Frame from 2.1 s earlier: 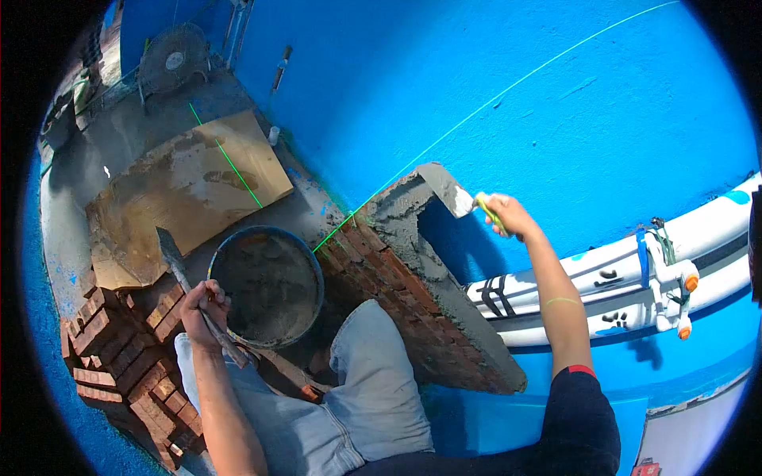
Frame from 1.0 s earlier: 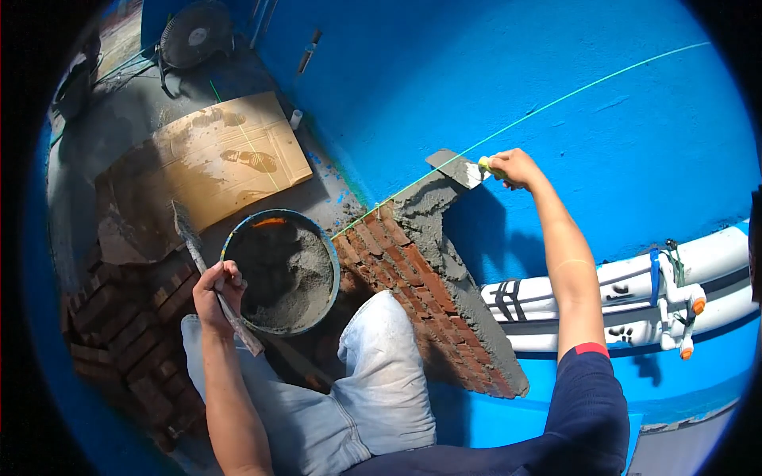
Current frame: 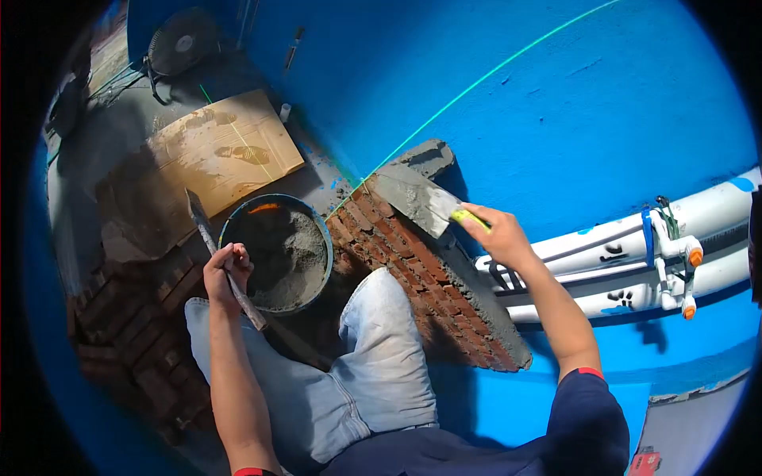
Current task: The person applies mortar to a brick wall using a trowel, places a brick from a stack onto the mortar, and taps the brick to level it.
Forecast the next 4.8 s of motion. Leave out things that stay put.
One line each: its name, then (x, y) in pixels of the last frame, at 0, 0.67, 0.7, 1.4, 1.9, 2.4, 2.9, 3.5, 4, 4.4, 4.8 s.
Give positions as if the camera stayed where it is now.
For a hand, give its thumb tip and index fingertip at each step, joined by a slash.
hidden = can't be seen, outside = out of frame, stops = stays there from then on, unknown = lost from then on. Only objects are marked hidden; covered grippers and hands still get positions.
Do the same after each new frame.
green-handled mortar trowel: (436, 208) (471, 258) (472, 252) (473, 247) (473, 275) (501, 310) (466, 237) (480, 278) (369, 249) (410, 299) (454, 339)
all-metal brick trowel: (214, 248) (205, 251) (207, 247) (215, 248) (215, 250) (221, 244) (222, 248) (219, 248) (214, 265) (223, 259) (220, 260)
left hand: (226, 245)/(224, 265) (216, 246)/(214, 266) (220, 245)/(219, 264) (226, 245)/(221, 264) (226, 245)/(223, 262) (233, 245)/(227, 265) (231, 247)/(226, 265) (235, 249)/(231, 267) (223, 262)/(219, 281) (231, 256)/(228, 273) (229, 256)/(233, 266)
right hand: (461, 218)/(460, 205) (505, 285)/(500, 272) (505, 275)/(499, 262) (509, 261)/(501, 243) (504, 289)/(495, 281) (537, 325)/(529, 309) (493, 230)/(480, 232) (499, 322)/(493, 309) (382, 293)/(381, 282) (423, 342)/(424, 332) (462, 376)/(464, 365)

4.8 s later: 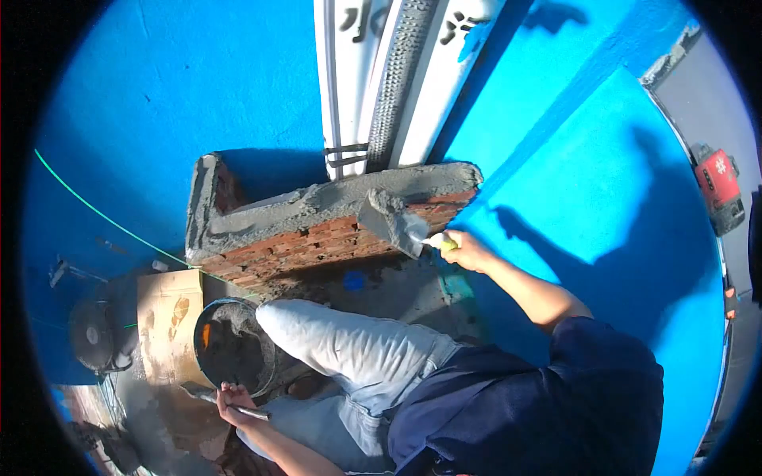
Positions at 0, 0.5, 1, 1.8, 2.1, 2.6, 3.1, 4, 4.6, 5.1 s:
green-handled mortar trowel: (407, 228) (384, 165) (251, 163) (238, 344) (244, 340) stops
all-metal brick trowel: (217, 400) (216, 396) (224, 414) (219, 411) (219, 398) (244, 285) (255, 278) (249, 279) (258, 281) (257, 259)
left hand: (218, 392)/(224, 393) (221, 389)/(228, 394) (224, 402)/(234, 410) (220, 400)/(225, 395) (214, 385)/(224, 379) (237, 431)/(242, 424) (297, 475)/(297, 475) (309, 469)/outside (273, 419)/(257, 423) (276, 416)/(269, 416)
right hand: (441, 255)/(434, 243) (440, 195)/(431, 178) (312, 173)/(296, 162) (255, 345)/(246, 338) (243, 367)/(243, 362) (304, 300)/(312, 293) (308, 310)/(321, 308) (299, 297)/(310, 295) (305, 309)/(319, 304) (300, 299)/(317, 293)

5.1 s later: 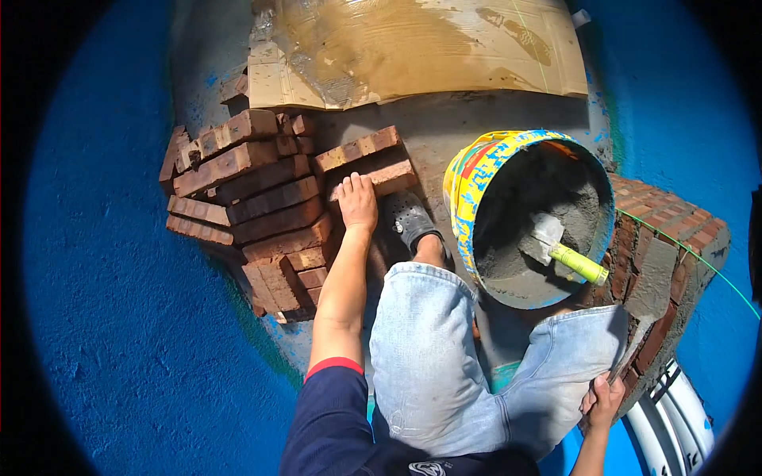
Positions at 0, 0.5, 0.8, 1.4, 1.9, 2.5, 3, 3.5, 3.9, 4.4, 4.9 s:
all-metal brick trowel: (645, 317) (642, 326) (640, 330) (633, 323) (633, 319) (633, 317) (634, 353) (636, 377) (639, 382) (641, 379) (639, 366)
red brick: (356, 149) (370, 145) (367, 141) (354, 130) (268, 241) hidden (599, 409) (695, 365) (697, 312) (692, 290) (689, 282)
left hand: (366, 189)/(365, 177) (381, 172)/(364, 160) (369, 151)/(344, 127) (342, 131)/(330, 121) (225, 259)/(268, 227) outside (599, 444)/(632, 363) (669, 373)/(718, 330) (685, 298)/(708, 299) (673, 287)/(698, 285) (668, 292)/(696, 284)
right hand: (602, 377)/(598, 387) (599, 382)/(596, 392) (593, 389)/(594, 399) (591, 383)/(589, 393) (586, 378)/(582, 382) (576, 366)/(571, 370) (573, 387)/(563, 390) (587, 399)/(579, 400) (592, 400)/(585, 401) (596, 400)/(587, 399) (583, 391)/(577, 387)

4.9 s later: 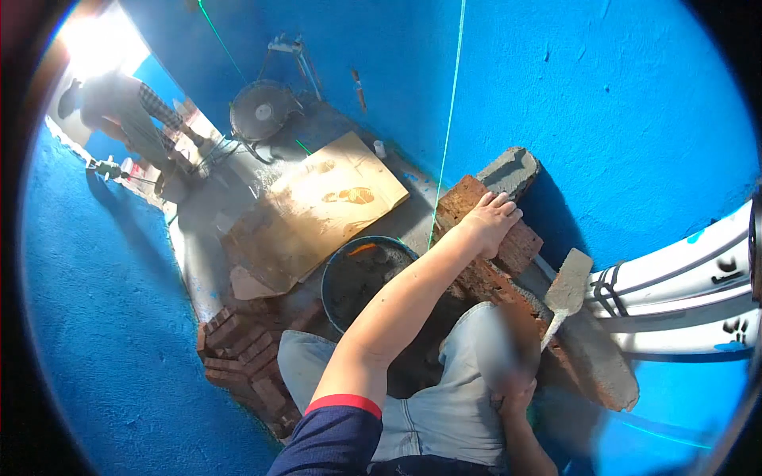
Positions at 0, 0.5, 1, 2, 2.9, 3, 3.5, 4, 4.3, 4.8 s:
all-metal brick trowel: (560, 312) (609, 256) (522, 192) (503, 206) (524, 226) (525, 223) (514, 226) (506, 217) (472, 284) (467, 269)
left hand: (485, 247)/(517, 213) (429, 252)/(430, 245) (477, 227)/(476, 244) (481, 225)/(483, 241) (363, 337)/(364, 337) (376, 341)/(376, 339) (416, 334)/(412, 325) (393, 351)/(391, 347) (385, 356)/(383, 352) (363, 372)/(361, 367)
right hand: (509, 372)/(507, 374) (574, 338)/(574, 322) (550, 277)/(550, 253) (537, 270)/(536, 255) (556, 275)/(556, 256) (559, 275)/(558, 257) (551, 276)/(549, 259) (544, 270)/(544, 253) (507, 320)/(513, 328) (489, 299)/(493, 316)

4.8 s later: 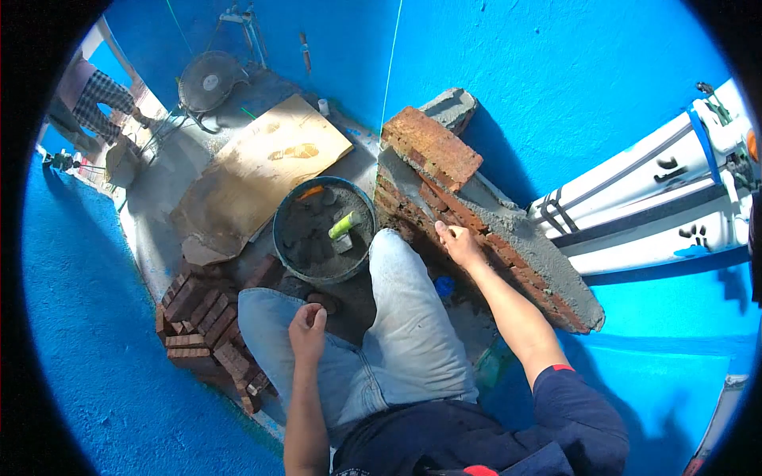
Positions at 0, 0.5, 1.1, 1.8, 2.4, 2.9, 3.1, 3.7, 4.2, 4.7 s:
all-metal brick trowel: (416, 198) (461, 232) (502, 225) (496, 240) (466, 210) (484, 225) (479, 208) (527, 223) (508, 208) (515, 198)
left hand: (322, 310)/(320, 306) (329, 310)/(327, 307) (323, 304)/(323, 300) (323, 306)/(323, 304) (321, 306)/(321, 305) (326, 307)/(325, 305) (329, 305)/(328, 303) (253, 388)/(249, 386) (254, 331)/(236, 317) (200, 307)/(192, 295)
right hand: (439, 223)/(446, 243) (485, 264)/(489, 282) (510, 277)/(496, 301) (482, 258)/(471, 275) (435, 236)/(419, 260) (449, 236)/(435, 258) (446, 215)/(427, 240) (506, 260)/(503, 285) (489, 257)/(492, 282) (496, 273)/(499, 268)

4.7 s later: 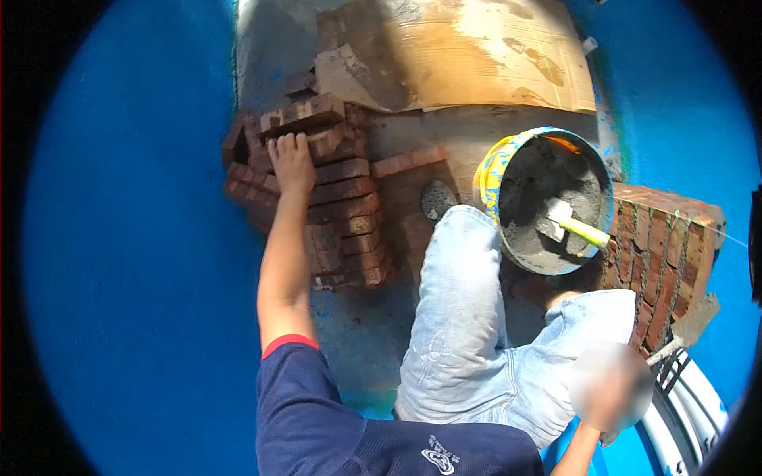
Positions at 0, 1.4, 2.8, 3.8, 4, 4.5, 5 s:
all-metal brick trowel: (675, 342) (606, 410) (607, 412) (684, 357) (686, 360) (682, 375) (671, 379)
red brick: (306, 145) outside (667, 357) (669, 359) stops
left hand: (299, 155)/(298, 136) (634, 475)/(673, 401) (653, 348)/(671, 364) (639, 360)/(666, 351) (638, 361)/(667, 351) (627, 359)/(657, 346) (630, 367)/(663, 367)
right hand: (614, 371)/(618, 367) (538, 422)/(550, 420) (561, 426)/(559, 423) (652, 399)/(666, 388) (652, 399)/(666, 389) (647, 415)/(659, 405) (639, 421)/(651, 411)

